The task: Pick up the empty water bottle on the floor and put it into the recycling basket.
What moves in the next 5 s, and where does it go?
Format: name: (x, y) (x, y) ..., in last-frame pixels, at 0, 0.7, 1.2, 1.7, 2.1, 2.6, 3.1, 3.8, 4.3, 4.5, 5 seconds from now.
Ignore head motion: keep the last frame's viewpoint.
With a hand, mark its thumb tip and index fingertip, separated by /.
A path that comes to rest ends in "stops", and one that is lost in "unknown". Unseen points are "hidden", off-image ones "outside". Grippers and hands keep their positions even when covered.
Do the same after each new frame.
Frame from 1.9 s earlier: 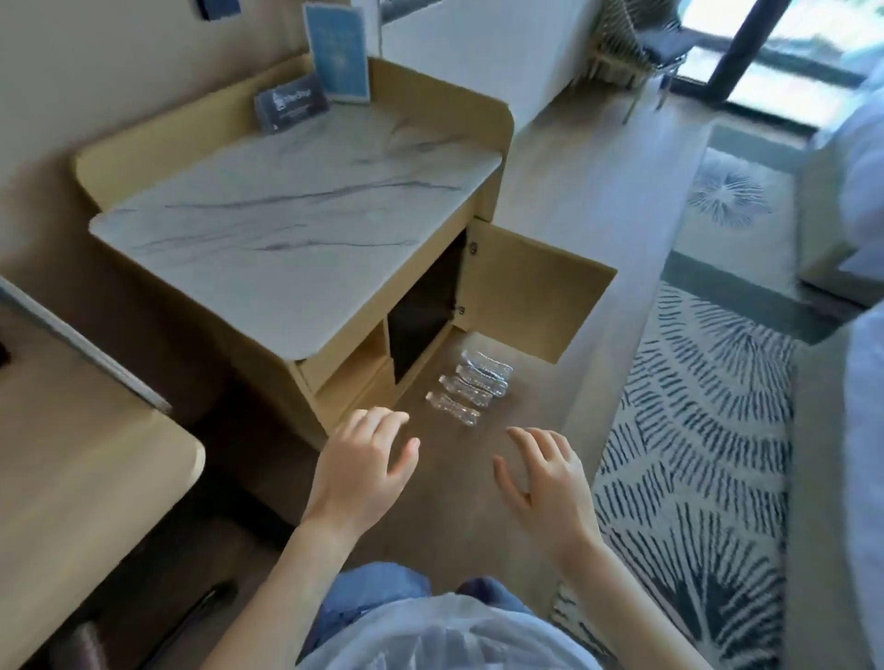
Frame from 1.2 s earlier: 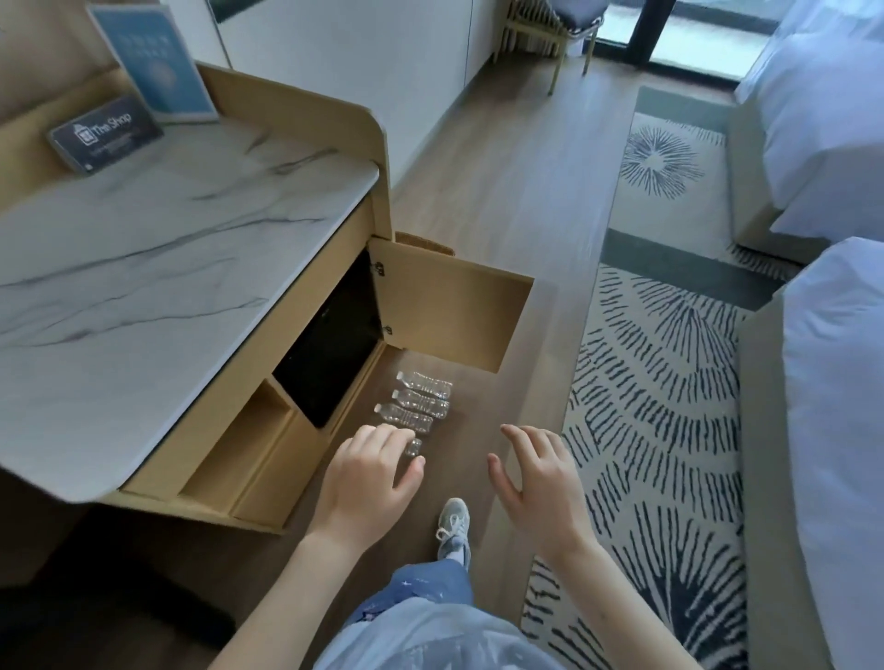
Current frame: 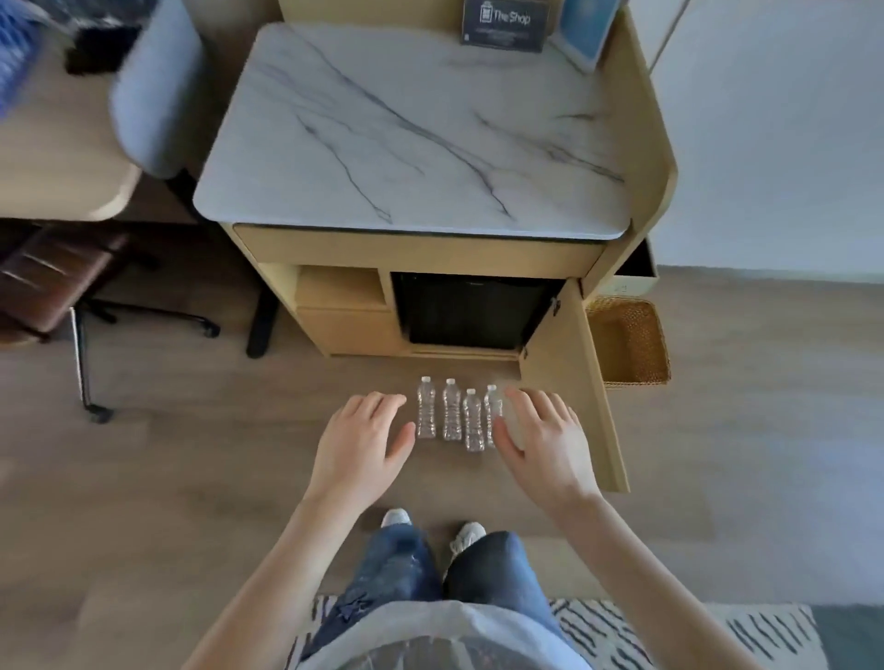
clear empty plastic bottle with white cap: (427, 409) (427, 409) (427, 409) (425, 409) (421, 413) (412, 392) (451, 284) outside outside outside outside
clear empty plastic bottle with white cap: (452, 410) (452, 410) (452, 410) (447, 410) (447, 412) (458, 388) (554, 308) outside outside hidden outside
left hand: (406, 427)/(399, 408) (413, 407)/(409, 396) (416, 425)/(415, 416) (432, 416)/(420, 413) (427, 422)/(417, 419) (423, 406)/(408, 397) (468, 327)/(440, 287) outside outside outside outside
right hand: (504, 415)/(512, 401) (455, 415)/(460, 399) (450, 429)/(454, 416) (436, 417)/(455, 398) (440, 426)/(458, 410) (446, 406)/(467, 393) (516, 351)/(569, 317) outside outside unknown

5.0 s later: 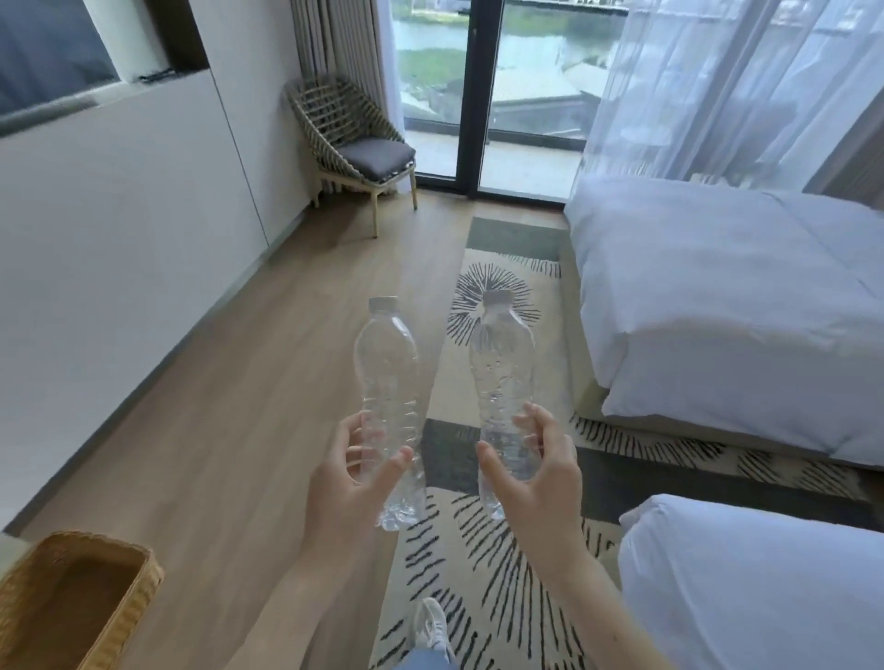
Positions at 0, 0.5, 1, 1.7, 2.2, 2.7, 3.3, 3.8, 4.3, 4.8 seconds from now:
clear empty plastic bottle with white cap: (391, 412) (296, 263) (171, 263) outside outside outside outside (1, 666) outside outside
clear empty plastic bottle with white cap: (504, 402) (367, 251) (220, 217) outside outside outside outside (42, 606) (43, 652) outside
left hand: (407, 454)/(380, 415) (316, 274)/(294, 272) (211, 256)/(173, 267) outside outside outside outside (15, 656)/outside outside outside
right hand: (476, 450)/(514, 409) (360, 278)/(374, 248) (239, 221)/(230, 207) outside outside outside outside (38, 620)/(39, 603) (31, 661)/(45, 643) outside/(44, 669)

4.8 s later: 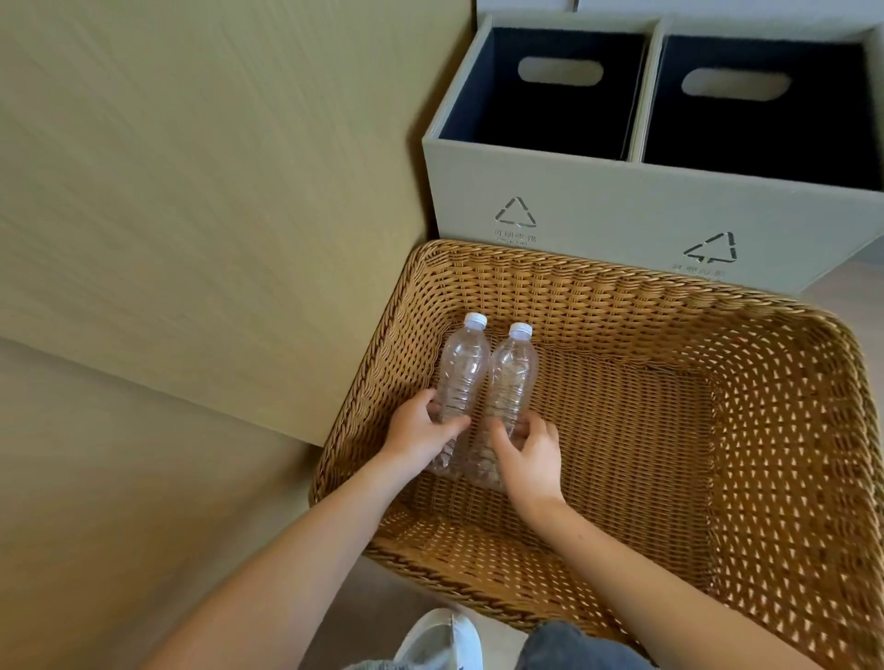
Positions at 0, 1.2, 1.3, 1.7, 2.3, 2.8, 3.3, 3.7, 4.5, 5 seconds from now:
clear empty plastic bottle with white cap: (459, 392) (459, 373) (459, 373) (459, 373) (459, 373) (459, 373) (459, 373) (459, 373) hidden hidden
clear empty plastic bottle with white cap: (504, 403) (512, 377) (512, 377) (512, 377) (512, 377) (512, 377) (512, 377) (512, 377) hidden hidden
left hand: (468, 416)/(450, 398) (520, 391)/(507, 346) (557, 382)/(538, 337) unknown
right hand: (493, 418)/(514, 413) (581, 428)/(609, 392) (652, 424)/(686, 382) unknown

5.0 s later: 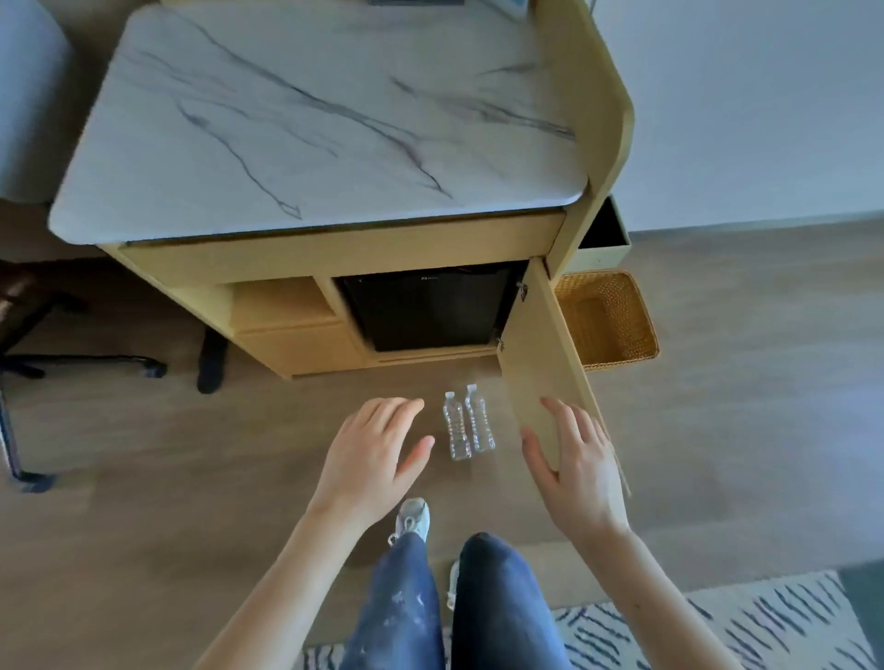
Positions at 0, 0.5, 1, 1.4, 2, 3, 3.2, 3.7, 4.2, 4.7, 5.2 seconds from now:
clear empty plastic bottle with white cap: (456, 426) (456, 426) (456, 426) (458, 427) (439, 421) (391, 338) (409, 325) outside outside outside outside
clear empty plastic bottle with white cap: (479, 419) (479, 419) (479, 419) (479, 420) (476, 417) (514, 312) (543, 315) outside outside outside outside
left hand: (426, 434)/(417, 409) (437, 409)/(435, 399) (451, 425)/(445, 411) (463, 429)/(451, 435) (447, 427)/(435, 425) (416, 384)/(374, 330) (424, 364)/(390, 308) outside/(875, 497) outside outside outside
right hand: (528, 425)/(545, 405) (475, 411)/(481, 399) (477, 423)/(486, 410) (470, 429)/(487, 420) (468, 431)/(482, 421) (494, 378)/(547, 329) (508, 379)/(567, 339) outside outside outside outside

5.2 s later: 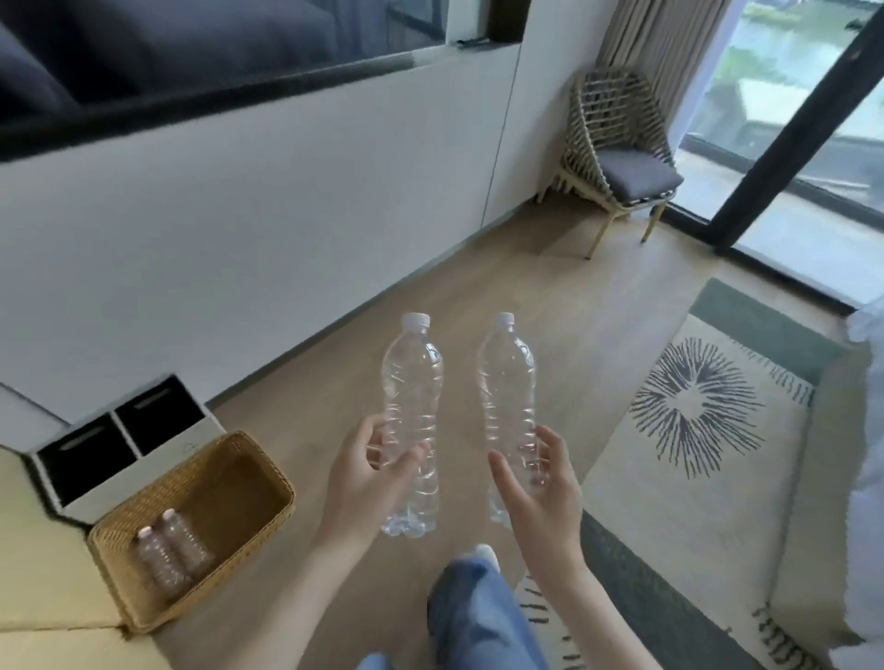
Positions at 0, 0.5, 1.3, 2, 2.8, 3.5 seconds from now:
clear empty plastic bottle with white cap: (412, 424) (284, 374) (102, 478) (194, 511) (214, 514) (215, 514)
clear empty plastic bottle with white cap: (508, 417) (346, 307) (164, 422) (222, 484) (232, 499) (234, 499)
left hand: (424, 447)/(407, 422) (311, 378)/(289, 374) (114, 470)/(99, 486) (201, 506)/(189, 515) (220, 509)/(203, 517) (221, 510)/(201, 520)
right hand: (488, 457)/(522, 427) (361, 334)/(362, 311) (166, 443)/(176, 424) (225, 496)/(230, 481) (230, 511)/(241, 498) (232, 511)/(240, 489)

